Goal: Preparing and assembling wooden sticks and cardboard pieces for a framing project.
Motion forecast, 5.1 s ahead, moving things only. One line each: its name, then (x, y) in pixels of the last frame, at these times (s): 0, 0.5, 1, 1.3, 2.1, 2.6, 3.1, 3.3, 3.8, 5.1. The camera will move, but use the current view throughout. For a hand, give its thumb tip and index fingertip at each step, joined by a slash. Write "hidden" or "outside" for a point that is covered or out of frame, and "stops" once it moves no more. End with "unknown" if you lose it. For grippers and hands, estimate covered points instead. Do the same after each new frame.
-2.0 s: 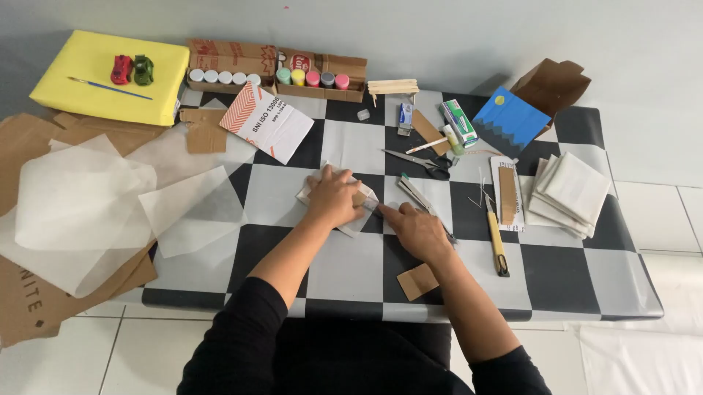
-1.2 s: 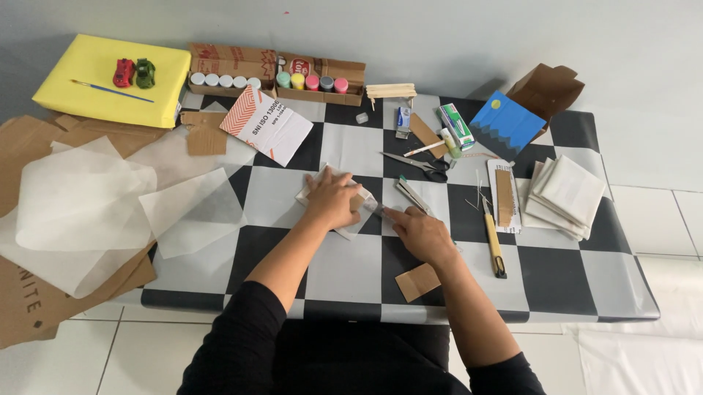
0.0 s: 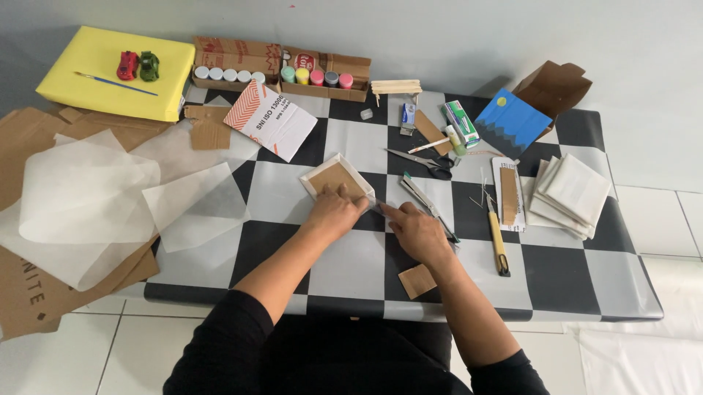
cardboard panel wrapped in white fabric: (337, 183) (335, 186) (327, 194) (326, 194) (326, 196) (326, 197) (323, 197) (327, 201) stops
clear plastic ruler: (379, 206) (372, 205) (363, 203) (365, 205) (366, 203) (366, 202) (366, 200) (368, 201) (365, 201) (388, 206)
left hand: (348, 207)/(356, 200) (367, 229)/(366, 225) (367, 239)/(371, 228) (366, 238)/(371, 230) (366, 238)/(371, 232) (368, 239)/(370, 233) (347, 201)/(350, 192) (331, 197)/(328, 175) (337, 200)/(328, 174) (341, 201)/(349, 185)
right hand: (396, 226)/(384, 209) (387, 225)/(377, 207) (379, 221)/(368, 205) (383, 219)/(372, 208) (384, 217)/(372, 205) (388, 213)/(375, 201) (384, 215)/(371, 202) (384, 215)/(371, 201) (378, 221)/(368, 204) (400, 215)/(392, 208)

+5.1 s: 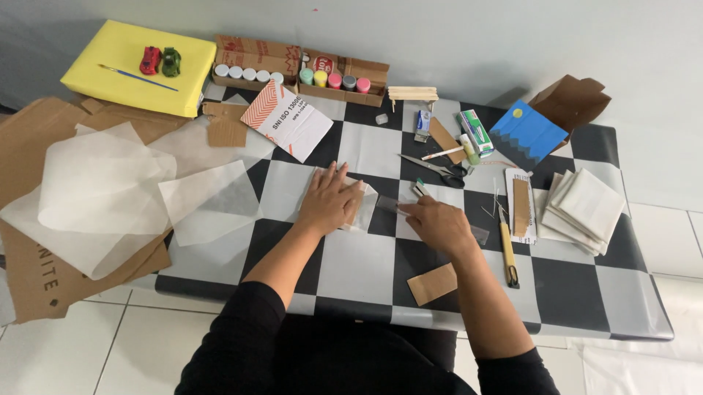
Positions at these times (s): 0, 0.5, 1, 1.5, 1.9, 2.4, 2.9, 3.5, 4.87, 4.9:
cardboard panel wrapped in white fabric: (341, 201) (343, 198) (344, 197) (344, 201) (345, 198) (340, 198) (340, 200) (344, 208) (378, 167) (378, 167)
clear plastic ruler: (400, 208) (380, 232) (377, 231) (382, 233) (369, 244) (363, 244) (363, 241) (386, 238) (442, 232) (442, 232)
left hand: (352, 201)/(360, 186) (357, 216)/(354, 188) (355, 213)/(353, 190) (353, 215)/(359, 196) (352, 212)/(344, 199) (351, 223)/(345, 194) (350, 223)/(349, 199) (343, 227)/(348, 206) (340, 183)/(345, 173) (341, 182)/(346, 173)
right hand: (412, 218)/(403, 212) (396, 245)/(385, 235) (391, 244)/(380, 235) (400, 250)/(388, 235) (388, 259)/(375, 248) (382, 259)/(371, 248) (383, 253)/(371, 243) (397, 243)/(384, 231) (388, 184)/(391, 180) (388, 184)/(391, 180)

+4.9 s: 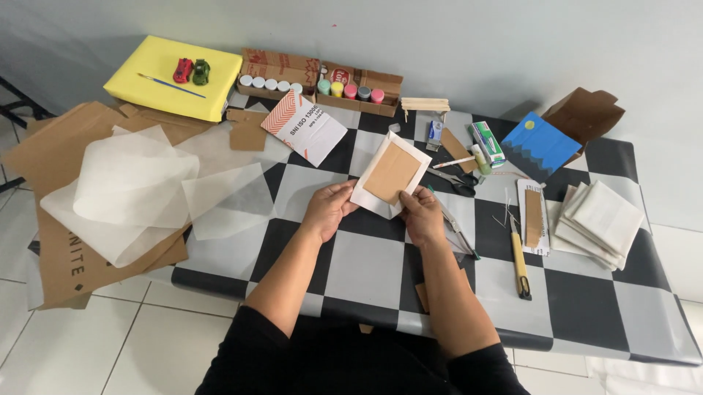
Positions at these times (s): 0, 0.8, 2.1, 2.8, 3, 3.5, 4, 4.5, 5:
left hand: (353, 187)/(359, 179) (372, 191)/(372, 185) (360, 198)/(362, 193) (365, 194)/(365, 193) (363, 192)/(362, 192) (363, 195)/(361, 192) (370, 194)/(364, 196) (369, 198)/(363, 198) (365, 191)/(362, 197)
right hand: (400, 192)/(402, 188) (405, 193)/(409, 190) (401, 195)/(406, 191) (400, 194)/(405, 189) (388, 194)/(413, 167) (373, 197)/(372, 190) (376, 191)/(371, 188) (373, 194)/(368, 192) (371, 197)/(367, 193)

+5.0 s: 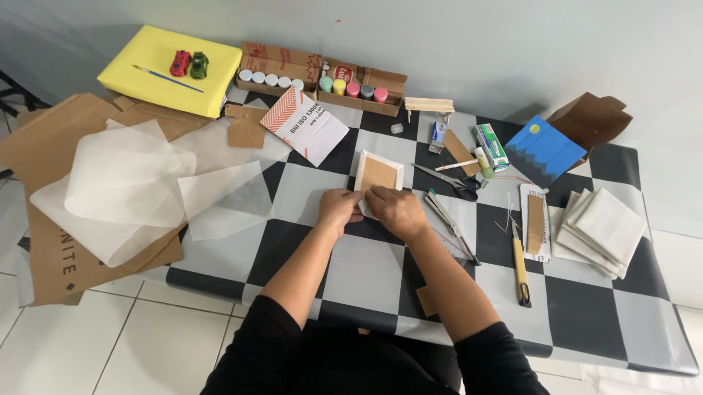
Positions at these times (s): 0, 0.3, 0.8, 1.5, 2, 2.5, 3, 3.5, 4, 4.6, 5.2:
cardboard panel wrapped in white fabric: (379, 181) (379, 180) (379, 179) (378, 180) (378, 181) (378, 181) (374, 179) (376, 187) (371, 201) stops
clear plastic ruler: (450, 244) (450, 244) (450, 244) (450, 244) (450, 244) (450, 244) (437, 234) (424, 225) (411, 216) (417, 225) (427, 215)
left hand: (365, 193)/(362, 199) (363, 198)/(363, 199) (363, 196)/(365, 196) (366, 195)/(365, 195) (365, 194)/(364, 196) (361, 196)/(363, 198) (357, 191)/(357, 196) (350, 194)/(340, 189) (362, 204)/(364, 209) (382, 216)/(383, 200) (382, 211)/(383, 206)
right hand: (372, 199)/(367, 195) (373, 198)/(369, 194) (374, 197)/(371, 193) (372, 194)/(370, 193) (373, 192)/(372, 192) (370, 192)/(370, 192) (379, 198)/(366, 196) (395, 225)/(390, 210) (427, 216)/(425, 207) (418, 235)/(425, 227) (434, 231)/(434, 215)

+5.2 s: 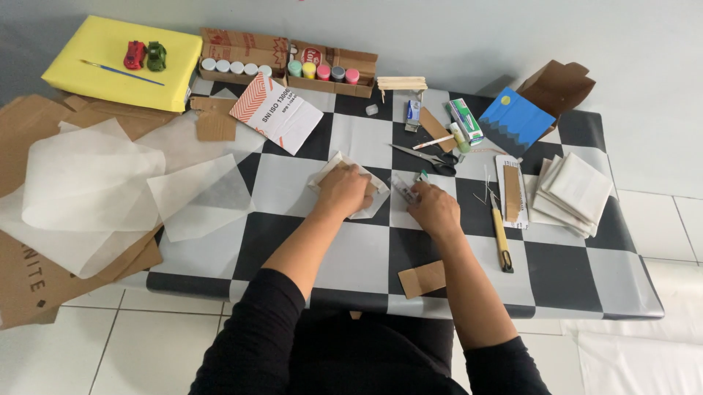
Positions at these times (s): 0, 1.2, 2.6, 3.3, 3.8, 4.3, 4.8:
clear plastic ruler: (408, 192) (390, 194) (392, 192) (388, 190) (408, 188) (417, 194) (449, 208)
metal stapler with green tip: (423, 178) (423, 178) (423, 178) (423, 178) (423, 178) (435, 178) (459, 193)
left hand: (364, 193)/(364, 188) (370, 193)/(372, 177) (368, 185)/(371, 180) (369, 188)/(375, 180) (366, 186)/(375, 174) (360, 187)/(376, 178) (348, 185)/(347, 192)
right hand: (416, 209)/(415, 192) (393, 203)/(389, 189) (398, 201)/(394, 195) (390, 199)/(382, 187) (410, 197)/(404, 190) (423, 204)/(420, 198) (377, 196)/(376, 198)

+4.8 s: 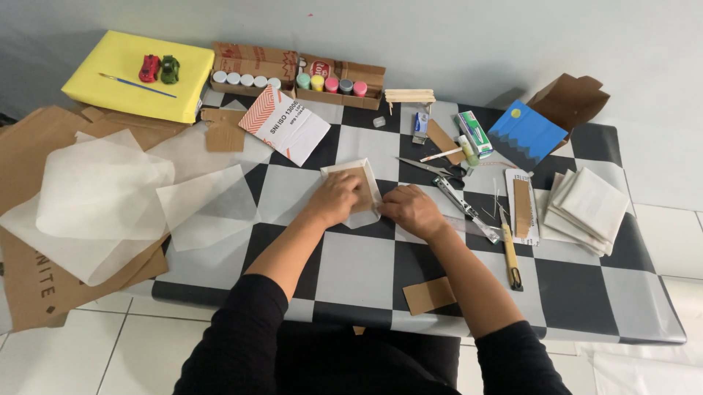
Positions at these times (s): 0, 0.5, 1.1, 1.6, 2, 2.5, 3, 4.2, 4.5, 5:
left hand: (353, 197)/(352, 204) (358, 235)/(348, 203) (359, 233)/(343, 213) (346, 230)/(343, 221) (349, 230)/(344, 223) (344, 203)/(343, 202) (341, 200)/(343, 196) (335, 203)/(355, 195) (338, 203)/(357, 197) (337, 209)/(349, 207)
right hand: (382, 209)/(381, 210) (382, 203)/(382, 203) (382, 211)/(381, 207) (382, 215)/(384, 209) (378, 206)/(383, 207) (376, 187)/(380, 191) (371, 184)/(380, 185) (372, 189)/(378, 190) (364, 193)/(377, 185) (368, 197)/(372, 186)

